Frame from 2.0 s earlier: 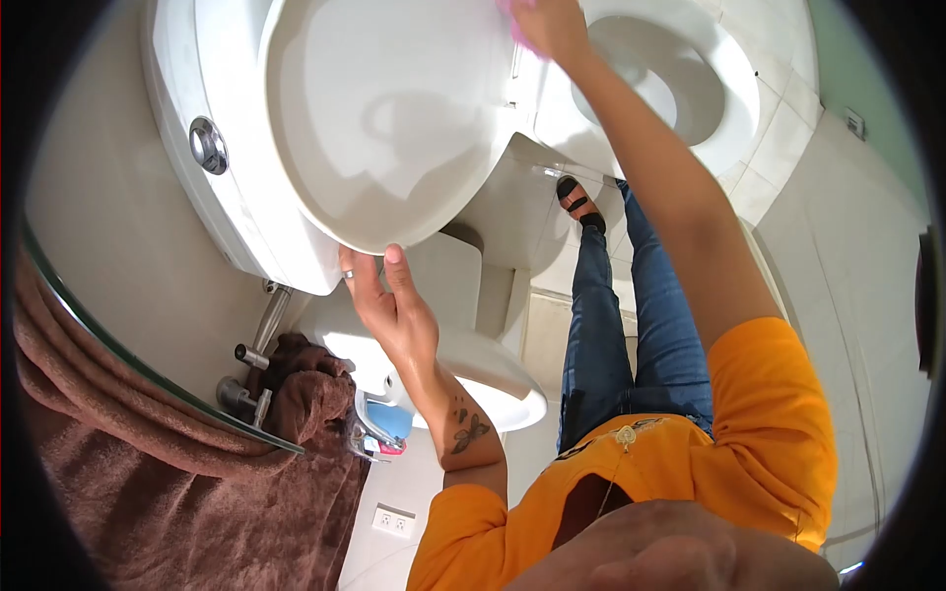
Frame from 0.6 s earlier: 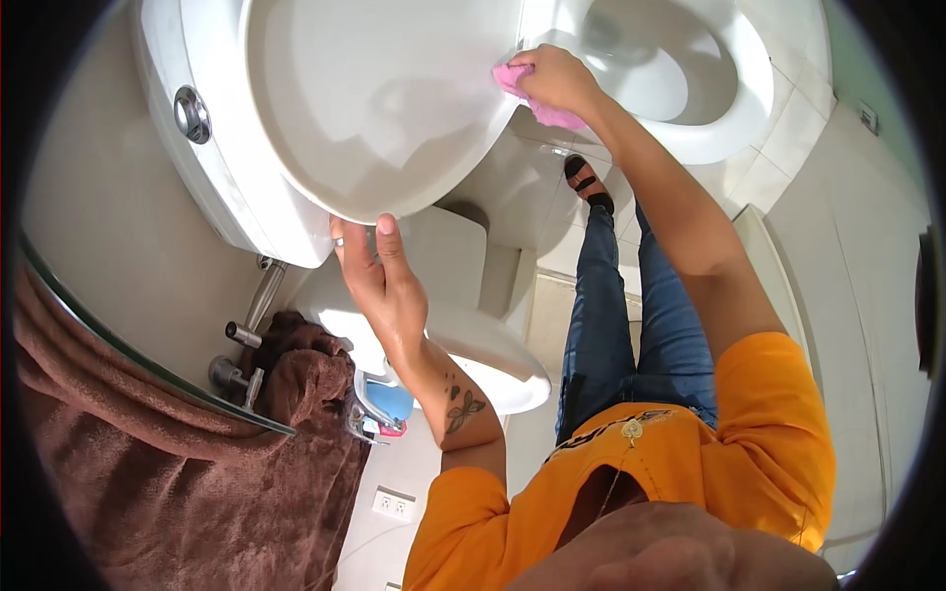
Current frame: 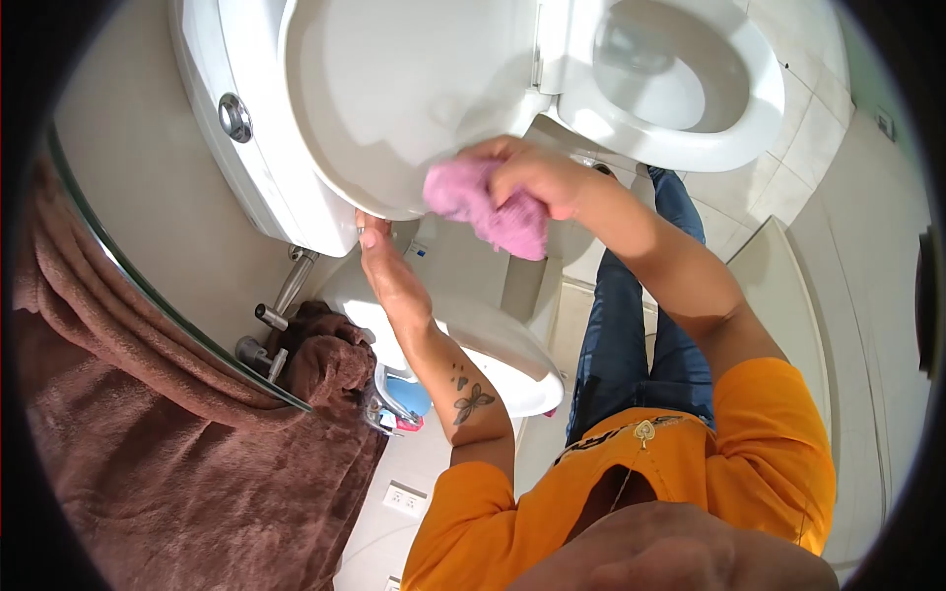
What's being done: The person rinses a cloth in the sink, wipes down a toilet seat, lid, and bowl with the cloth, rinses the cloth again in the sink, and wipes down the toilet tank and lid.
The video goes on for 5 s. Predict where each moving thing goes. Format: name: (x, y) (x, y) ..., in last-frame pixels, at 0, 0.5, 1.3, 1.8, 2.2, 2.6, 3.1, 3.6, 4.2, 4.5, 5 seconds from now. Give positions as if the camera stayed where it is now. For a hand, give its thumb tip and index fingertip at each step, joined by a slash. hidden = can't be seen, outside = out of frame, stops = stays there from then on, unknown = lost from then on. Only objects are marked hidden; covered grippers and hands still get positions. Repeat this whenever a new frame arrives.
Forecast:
pink cleaning cloth: (485, 204) (509, 187) (613, 134) (680, 16) hidden hidden hidden hidden (629, 68) outside outside
white toilet lid: (406, 89) (415, 70) (410, 75) (410, 80) (405, 87) (406, 90) (406, 92) (665, 97) (650, 67) stops
left hand: (368, 222)/(370, 176) (376, 224)/(386, 181) (436, 221)/(407, 196) (425, 215)/(406, 191) (416, 215)/(390, 195) (419, 211)/(398, 193) (414, 211)/(398, 192) (629, 256)/(618, 209) (703, 206)/(691, 165) (648, 228)/(639, 207) (642, 241)/(633, 220)
right hand: (496, 180)/(449, 158) (521, 191)/(497, 180) (625, 152)/(608, 123) (685, 29)/(671, 4) outside outside outside (803, 47)/(802, 27) (628, 71)/(618, 50) outside outside

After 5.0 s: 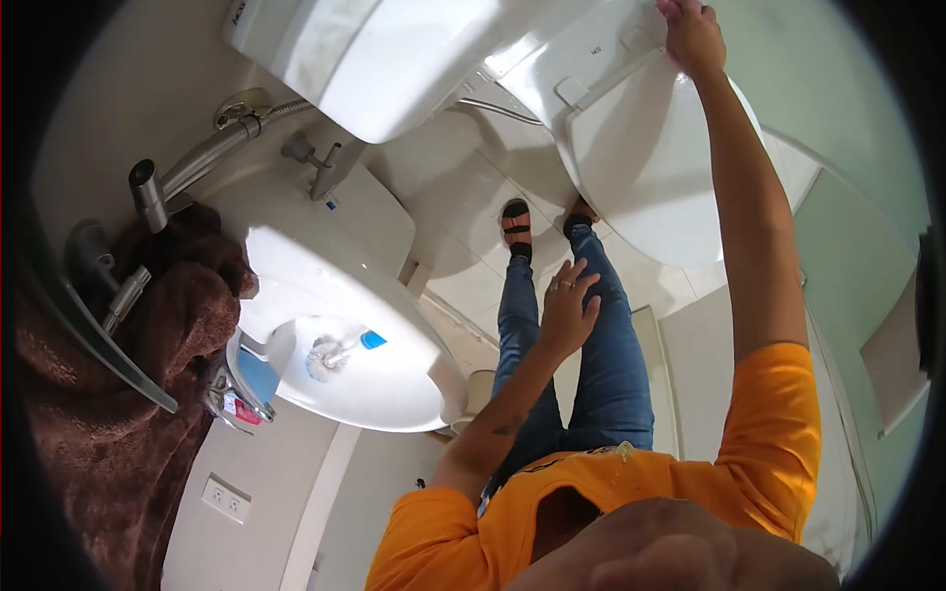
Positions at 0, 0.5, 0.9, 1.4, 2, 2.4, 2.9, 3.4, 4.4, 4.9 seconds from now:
pink cleaning cloth: (677, 7) (524, 77) (518, 102) hidden hidden outside hidden hidden (57, 285) (100, 355)
left hand: (596, 294)/(596, 272) (611, 302)/(610, 281) (602, 318)/(602, 296) (585, 345)/(590, 315) unknown
right hand: (668, 12)/(675, 1) (534, 65)/(539, 67) (531, 103)/(513, 96) unknown

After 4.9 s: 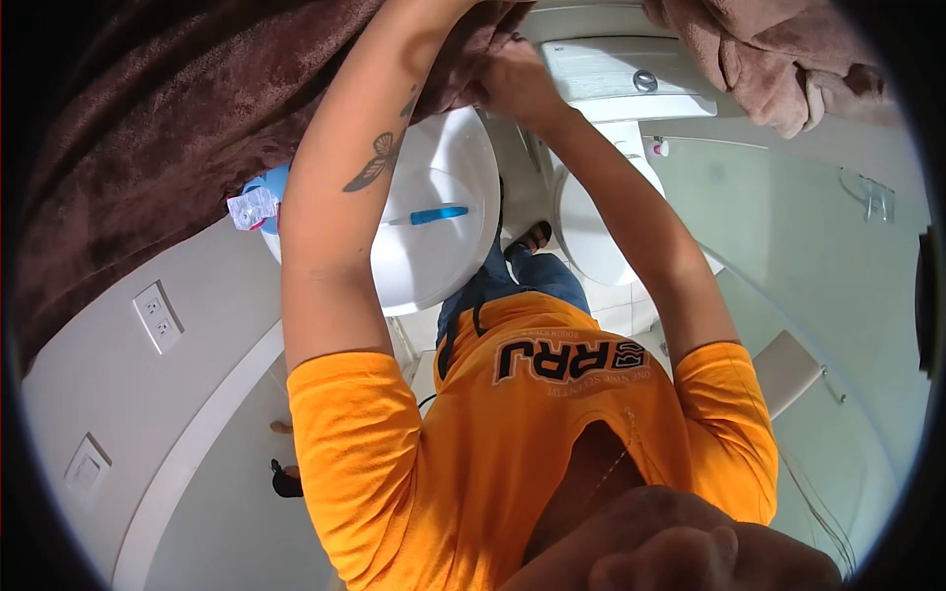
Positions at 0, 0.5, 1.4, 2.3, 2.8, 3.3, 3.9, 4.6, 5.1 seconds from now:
pink cleaning cloth: (505, 72) (483, 104) hidden hidden (681, 101) (670, 87) (593, 98) (531, 106) (615, 111)
brown fleece blanket: (209, 100) (210, 102) (274, 21) hidden hidden hidden hidden (235, 72) (242, 65)

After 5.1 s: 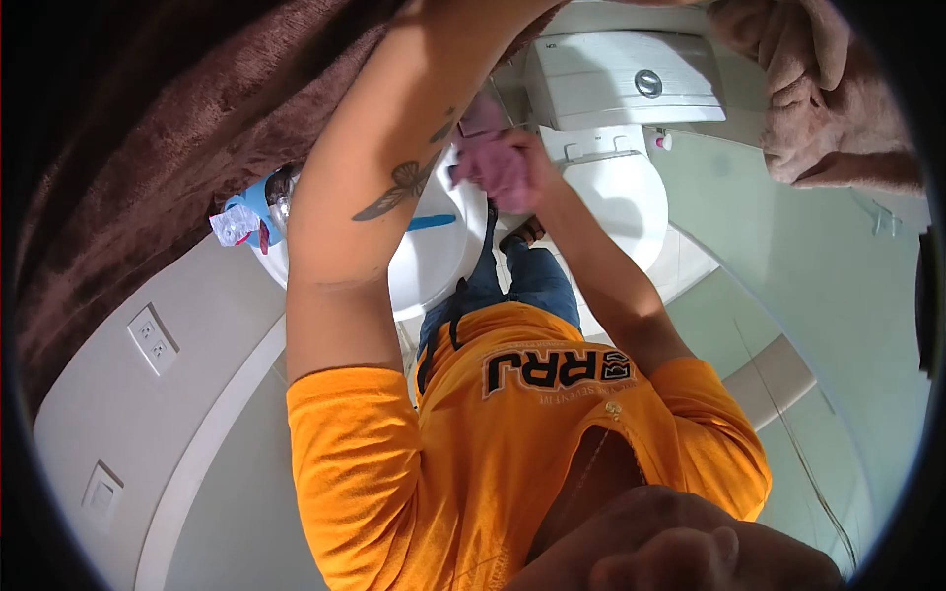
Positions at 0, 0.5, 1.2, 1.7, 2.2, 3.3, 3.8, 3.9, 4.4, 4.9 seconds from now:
pink cleaning cloth: (612, 115) (688, 126) (765, 112) (768, 92) (773, 121) (470, 142) (495, 137) (500, 136) (524, 133) (684, 135)
brown fleece blanket: (195, 99) (201, 92) (222, 96) (219, 105) (226, 107) (193, 111) (192, 122) (191, 124) (190, 135) (151, 127)

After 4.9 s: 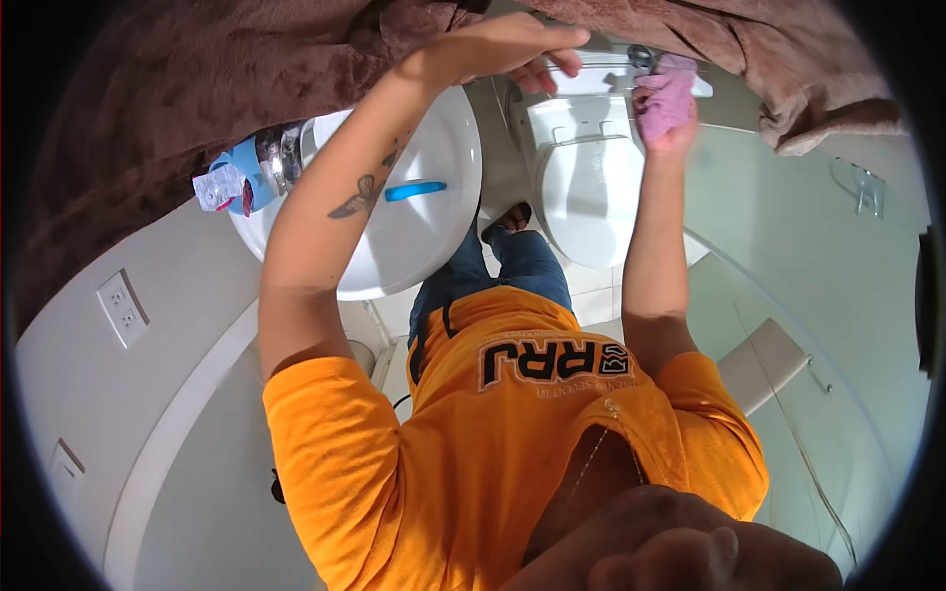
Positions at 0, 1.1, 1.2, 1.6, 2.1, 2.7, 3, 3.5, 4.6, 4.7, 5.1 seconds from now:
pink cleaning cloth: (665, 99) (322, 233) (307, 231) (322, 198) (324, 198) (332, 190) (315, 200) (320, 201) (348, 181) (357, 209) (336, 207)
chrome faucet lever: (275, 151) (275, 151) (277, 157) (266, 156) (294, 146) stops
left hand: (580, 36)/(576, 71) (303, 217)/(305, 203) (294, 218)/(292, 204) (324, 187)/(321, 172) (328, 183)/(331, 169) (310, 196)/(304, 189) (321, 198)/(316, 175) (287, 189)/(298, 185) (329, 183)/(343, 186) (326, 183)/(344, 184) (325, 220)/(327, 219)
right hand: (692, 93)/(674, 64) (292, 212)/(287, 189) (265, 186)/(278, 171) (250, 189)/(258, 189) (322, 203)/(319, 168) (347, 185)/(350, 170) (316, 193)/(318, 188) (351, 193)/(350, 183) (314, 192)/(323, 191) (340, 164)/(349, 166) (339, 149)/(352, 162)

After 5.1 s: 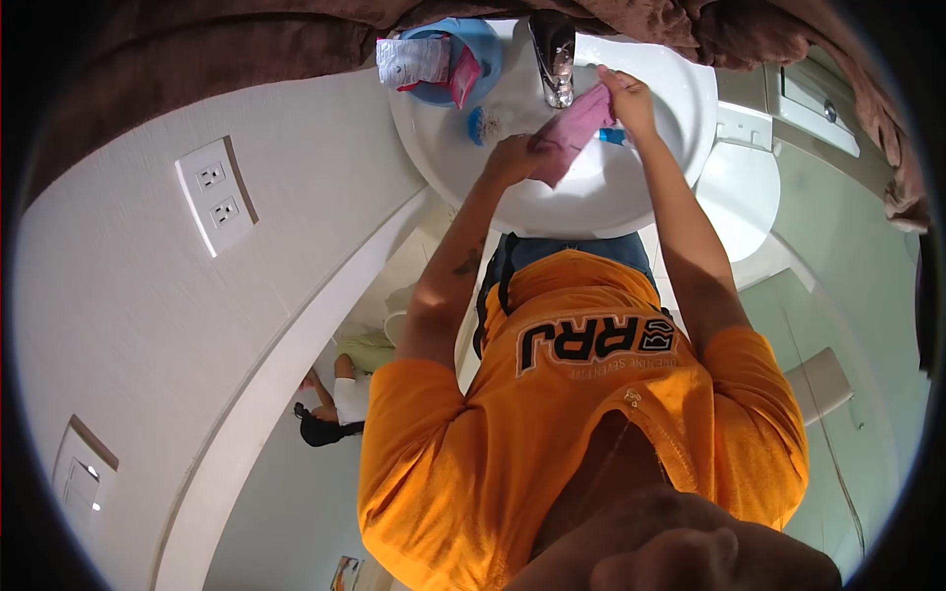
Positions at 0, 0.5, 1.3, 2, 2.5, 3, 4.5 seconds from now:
pink cleaning cloth: (571, 134) (546, 124) (529, 130) (552, 138) (533, 133) (550, 120) (569, 132)
left hand: (553, 144)/(544, 144) (534, 122)/(542, 118) (498, 121)/(507, 112) (537, 105)/(546, 105) (482, 123)/(501, 119) (540, 107)/(553, 104) (540, 106)/(553, 107)
right hand: (596, 76)/(604, 94) (532, 123)/(536, 123) (576, 125)/(560, 115) (556, 106)/(566, 109) (589, 92)/(579, 97) (537, 123)/(543, 132) (584, 96)/(589, 87)

